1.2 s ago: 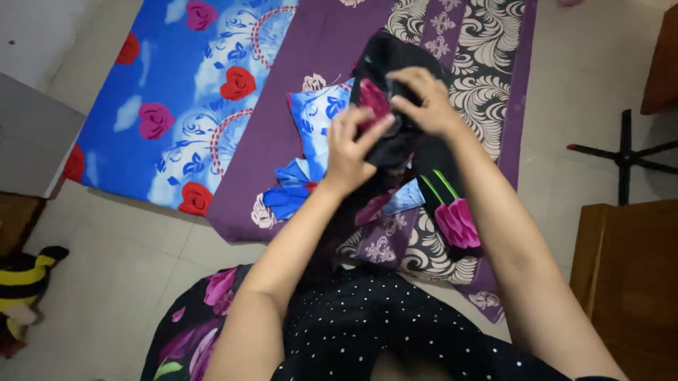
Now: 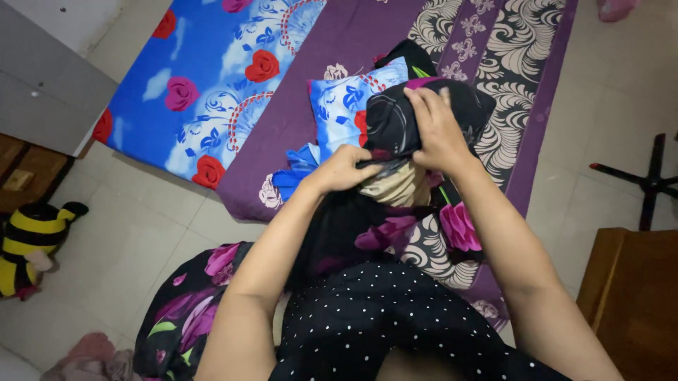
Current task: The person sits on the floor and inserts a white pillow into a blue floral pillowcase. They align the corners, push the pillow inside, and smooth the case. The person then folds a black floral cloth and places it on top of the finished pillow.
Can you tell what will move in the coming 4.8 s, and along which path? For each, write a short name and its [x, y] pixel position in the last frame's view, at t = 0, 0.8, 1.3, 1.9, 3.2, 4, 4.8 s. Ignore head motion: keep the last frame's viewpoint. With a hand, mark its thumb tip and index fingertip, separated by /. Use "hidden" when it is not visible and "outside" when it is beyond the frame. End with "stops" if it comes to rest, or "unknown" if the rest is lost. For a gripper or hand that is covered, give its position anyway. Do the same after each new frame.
black floral pillowcase: [408, 143] [421, 106] [403, 126] [382, 91] [400, 124] [403, 121] [387, 142]
beige pillow: [396, 185] [411, 163] [394, 184] [381, 147] [412, 178] [379, 176] [434, 194]
left hand: [378, 172]/[373, 170] [391, 142]/[392, 135] [366, 164]/[369, 167] [335, 124]/[330, 125] [390, 198]/[380, 191] [422, 169]/[432, 158] [427, 203]/[438, 194]
right hand: [417, 146]/[407, 91] [423, 129]/[423, 77] [448, 151]/[494, 103] [459, 119]/[452, 116] [486, 133]/[472, 117] [443, 182]/[454, 127] [472, 138]/[469, 127]

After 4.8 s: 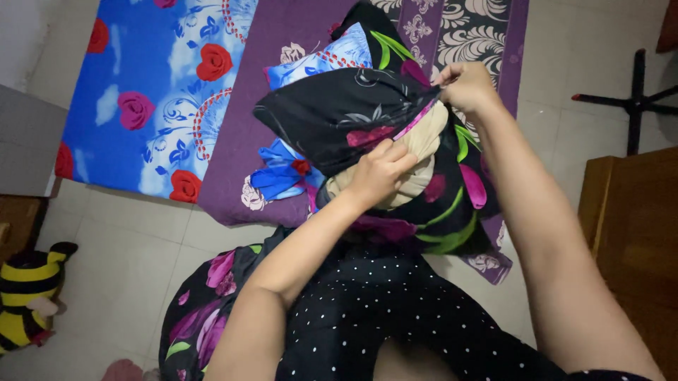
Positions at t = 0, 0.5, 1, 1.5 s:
black floral pillowcase: [355, 122] [336, 118] [327, 145] [333, 121]
beige pillow: [408, 164] [393, 162] [395, 187] [391, 175]
left hand: [403, 175]/[412, 164] [390, 166]/[400, 155] [393, 163]/[395, 147] [381, 152]/[392, 118]
right hand: [438, 101]/[433, 91] [417, 137]/[422, 132] [409, 119]/[417, 118] [401, 119]/[408, 124]

